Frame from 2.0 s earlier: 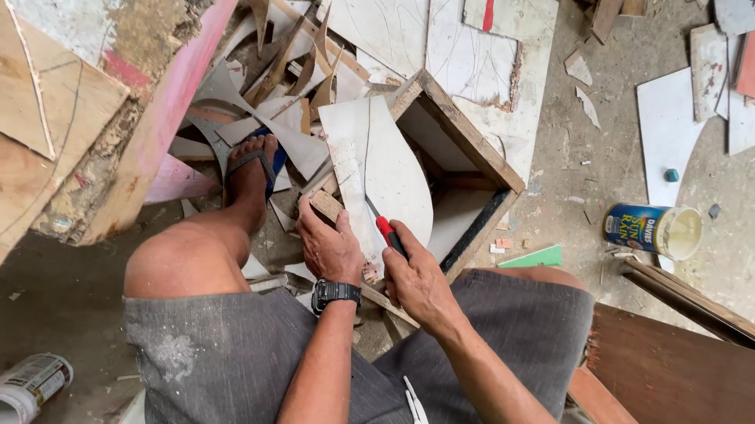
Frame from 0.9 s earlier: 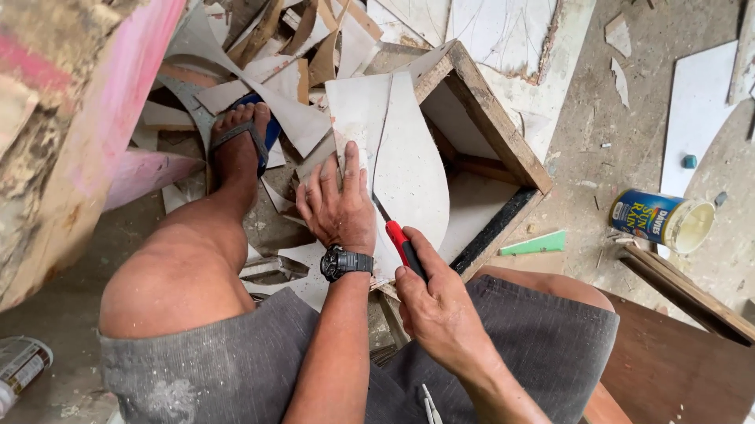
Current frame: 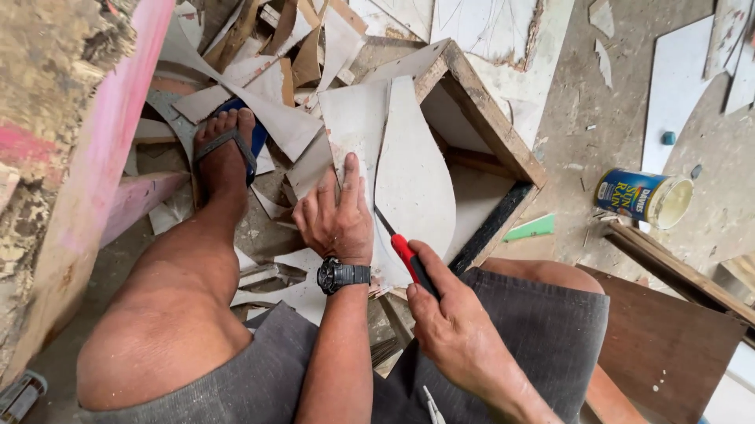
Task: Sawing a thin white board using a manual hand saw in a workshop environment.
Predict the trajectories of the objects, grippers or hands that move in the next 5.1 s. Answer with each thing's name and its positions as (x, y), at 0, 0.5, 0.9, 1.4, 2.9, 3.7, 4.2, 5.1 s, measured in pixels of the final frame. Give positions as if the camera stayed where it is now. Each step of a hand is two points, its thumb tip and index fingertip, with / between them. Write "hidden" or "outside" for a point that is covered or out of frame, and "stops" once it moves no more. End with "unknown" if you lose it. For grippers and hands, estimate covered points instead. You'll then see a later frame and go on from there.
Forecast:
red-handled hand saw: (399, 243) (403, 238) (407, 249) (407, 262) (415, 284) (402, 264) (419, 298) (409, 282)
thin white curved board: (393, 177) (392, 180) (397, 195) (393, 203) (393, 194) stops
left hand: (357, 174)/(351, 157) (359, 174)/(352, 157) (367, 174)/(329, 136) (368, 246)/(367, 156) (371, 232)/(367, 155) stops
right hand: (414, 287)/(400, 243) (421, 273)/(412, 232) (422, 291)/(424, 239) (420, 315)/(414, 258) (430, 342)/(426, 286) (414, 314)/(406, 262) (435, 366)/(435, 308) (423, 335)/(417, 285)

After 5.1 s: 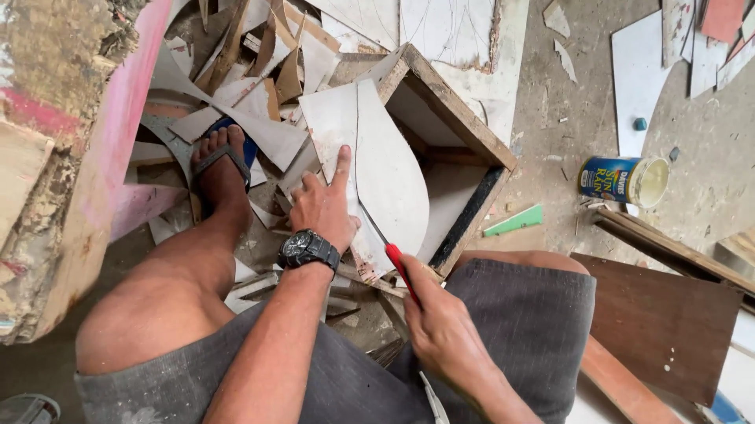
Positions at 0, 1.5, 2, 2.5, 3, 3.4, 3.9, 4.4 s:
red-handled hand saw: (390, 251) (395, 252) (391, 245) (389, 249) (417, 285) (419, 296) (389, 249) (389, 251)
right hand: (407, 297)/(398, 253) (413, 301)/(408, 256) (408, 289)/(404, 244) (407, 293)/(399, 249) (440, 338)/(423, 289) (445, 356)/(431, 302) (404, 295)/(397, 250) (406, 299)/(397, 253)

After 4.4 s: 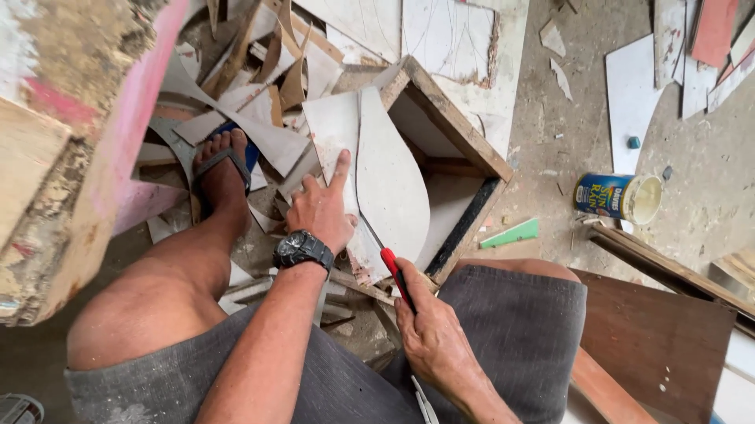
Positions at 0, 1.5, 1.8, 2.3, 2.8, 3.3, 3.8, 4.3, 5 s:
red-handled hand saw: (387, 254) (387, 255) (385, 246) (398, 271) (386, 254) (386, 259) (393, 263) (382, 251) (379, 240)
right hand: (402, 302)/(395, 257) (403, 299)/(396, 259) (400, 283)/(392, 251) (419, 320)/(402, 267) (399, 297)/(396, 257) (400, 305)/(395, 265) (411, 308)/(398, 261) (396, 292)/(391, 253) (392, 277)/(391, 242)

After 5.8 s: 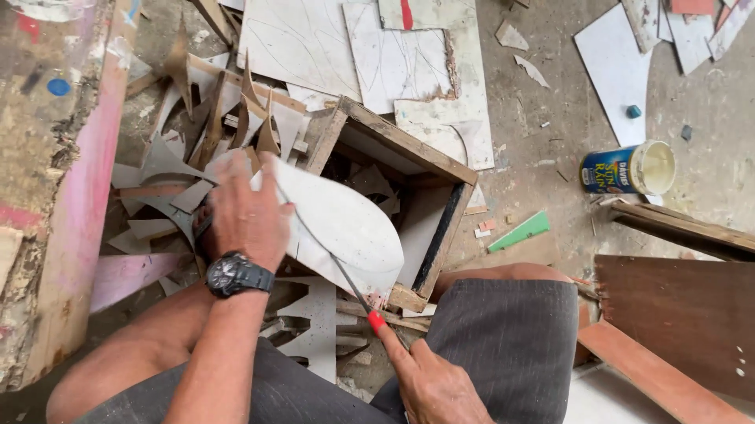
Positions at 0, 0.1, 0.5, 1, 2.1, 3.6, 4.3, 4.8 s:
red-handled hand saw: (372, 314) (372, 328) (410, 334) (458, 405) (438, 286) (373, 189) (364, 190) (361, 194)
thin white curved board: (316, 226) (310, 245) (330, 247) (361, 293) (332, 259) (288, 245) (271, 241) (268, 241)
left hand: (290, 207)/(266, 152) (322, 216)/(320, 163) (358, 252)/(329, 219) (398, 283)/(373, 262) (288, 261)/(288, 266) (305, 159)/(297, 160) (307, 160)/(300, 160) (309, 158)/(300, 154)
right hand: (404, 376)/(375, 313) outside/(378, 329) (459, 378)/(420, 345) outside/(466, 416) (470, 348)/(463, 295) (398, 232)/(395, 199) (390, 231)/(384, 200) (384, 235)/(380, 204)

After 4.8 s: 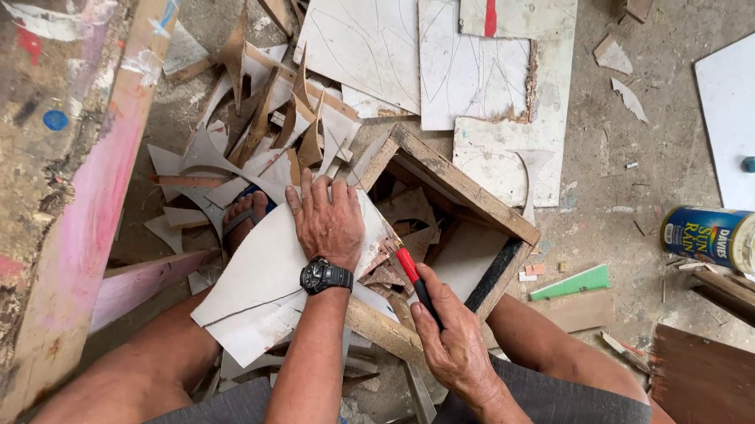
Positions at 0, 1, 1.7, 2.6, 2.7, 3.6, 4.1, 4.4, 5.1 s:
red-handled hand saw: (400, 250) (402, 251) (396, 241) (384, 228) (383, 228) (387, 234) (370, 212) (389, 232) (404, 239)
left hand: (350, 189)/(342, 183) (350, 191)/(345, 186) (350, 188)/(344, 184) (337, 182)/(334, 185) (337, 178)/(333, 184) (334, 174)/(333, 186) (336, 173)/(335, 184) (338, 177)/(335, 188) (339, 179)/(334, 188)
right hand: (418, 308)/(420, 264) (421, 301)/(420, 258) (417, 282)/(408, 244) (400, 271)/(397, 229) (400, 271)/(397, 227) (405, 284)/(401, 239) (383, 246)/(376, 209) (402, 280)/(398, 237) (421, 286)/(420, 245)

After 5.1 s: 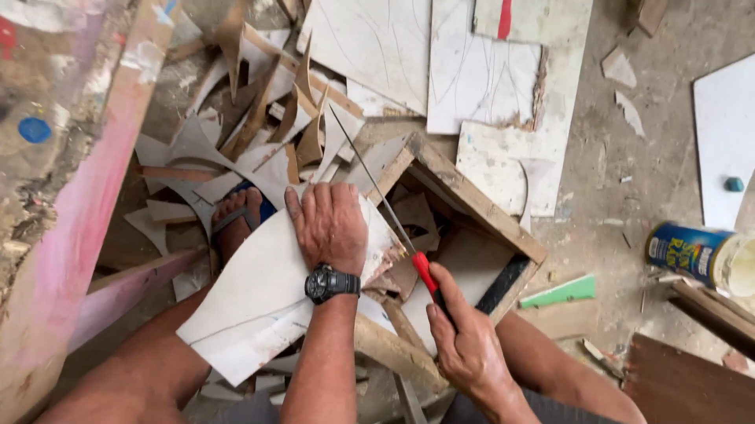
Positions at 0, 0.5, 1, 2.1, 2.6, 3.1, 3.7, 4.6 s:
red-handled hand saw: (418, 256) (406, 263) (395, 249) (393, 246) (386, 236) (380, 227) (396, 264) (391, 256)
right hand: (434, 307)/(433, 263) (423, 313)/(424, 268) (408, 293)/(406, 251) (401, 298)/(403, 257) (392, 275)/(391, 238) (389, 268)/(384, 230) (405, 306)/(405, 272) (405, 299)/(397, 262)

